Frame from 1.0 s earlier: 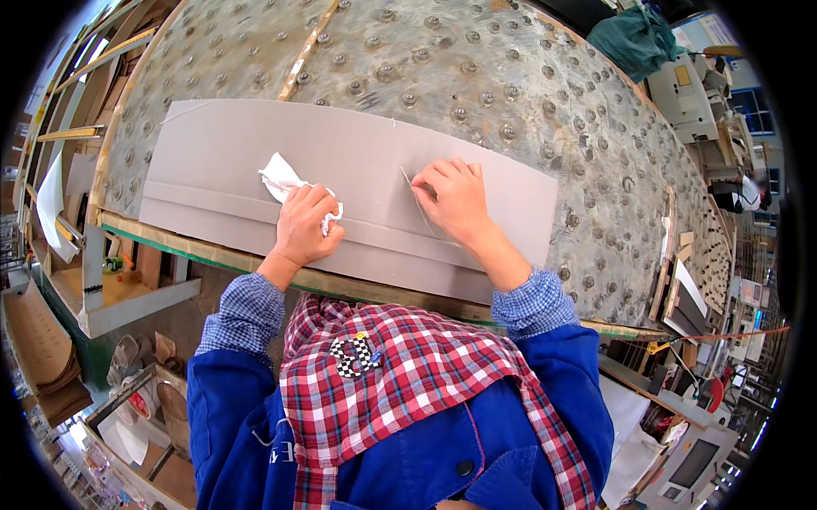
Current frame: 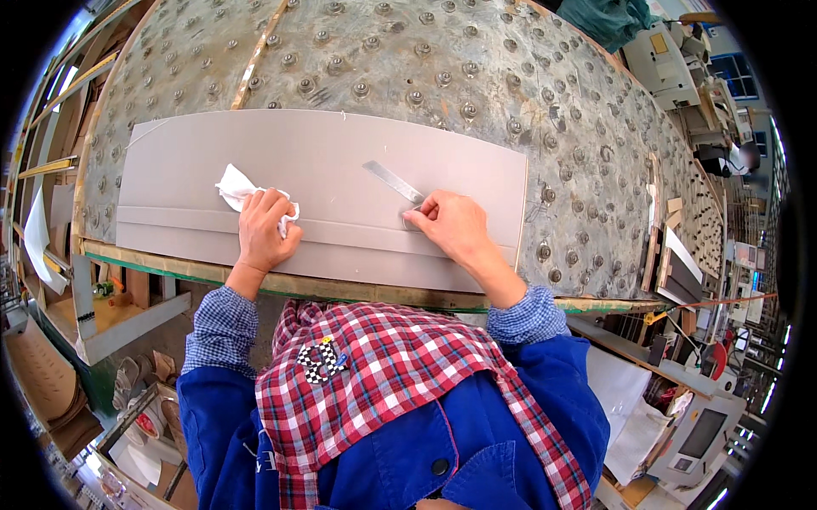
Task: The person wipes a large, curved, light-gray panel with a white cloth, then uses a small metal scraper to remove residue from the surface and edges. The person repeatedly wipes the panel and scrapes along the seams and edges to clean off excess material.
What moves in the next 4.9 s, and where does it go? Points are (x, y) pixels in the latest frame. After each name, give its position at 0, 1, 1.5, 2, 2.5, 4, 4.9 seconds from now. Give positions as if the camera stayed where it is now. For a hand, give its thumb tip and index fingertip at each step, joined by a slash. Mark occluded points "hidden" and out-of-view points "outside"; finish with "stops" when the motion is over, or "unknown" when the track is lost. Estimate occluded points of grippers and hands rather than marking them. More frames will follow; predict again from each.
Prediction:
white cloth: (248, 194) (250, 189) (261, 200) (263, 211) (343, 220) (211, 199) (210, 200)
small metal scraper: (393, 182) (393, 182) (393, 182) (428, 132) (437, 107) (358, 193) (351, 190)
thin white residue strip: hidden (537, 203) (549, 182) (563, 155) stops
left hand: (290, 223)/(287, 215) (289, 221)/(287, 212) (299, 234)/(299, 222) (301, 253)/(302, 235) (383, 266)/(398, 248) (251, 229)/(250, 217) (250, 230)/(250, 218)
right hand: (412, 214)/(426, 215) (607, 172)/(610, 176) (435, 182)/(446, 169) (441, 150)/(437, 132) (441, 117)/(442, 110) (379, 193)/(359, 194) (369, 187)/(352, 191)

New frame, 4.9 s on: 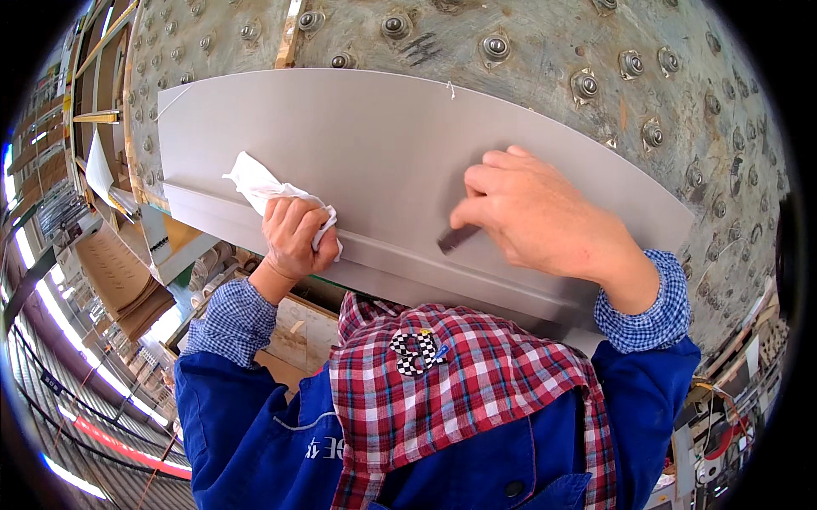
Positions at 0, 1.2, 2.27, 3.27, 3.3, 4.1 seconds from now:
small metal scraper: (462, 233) (507, 254) (475, 244) (592, 285) (592, 286) (643, 304)
left hand: (326, 227)/(326, 215) (326, 226)/(323, 213) (326, 223)/(323, 212) (314, 216)/(308, 207) (314, 215)/(308, 206) (298, 208)/(286, 196)
right hand: (489, 226)/(464, 223) (539, 252)/(510, 248) (506, 239)/(476, 242) (614, 278)/(592, 281) (616, 279)/(594, 282) (653, 294)/(639, 294)

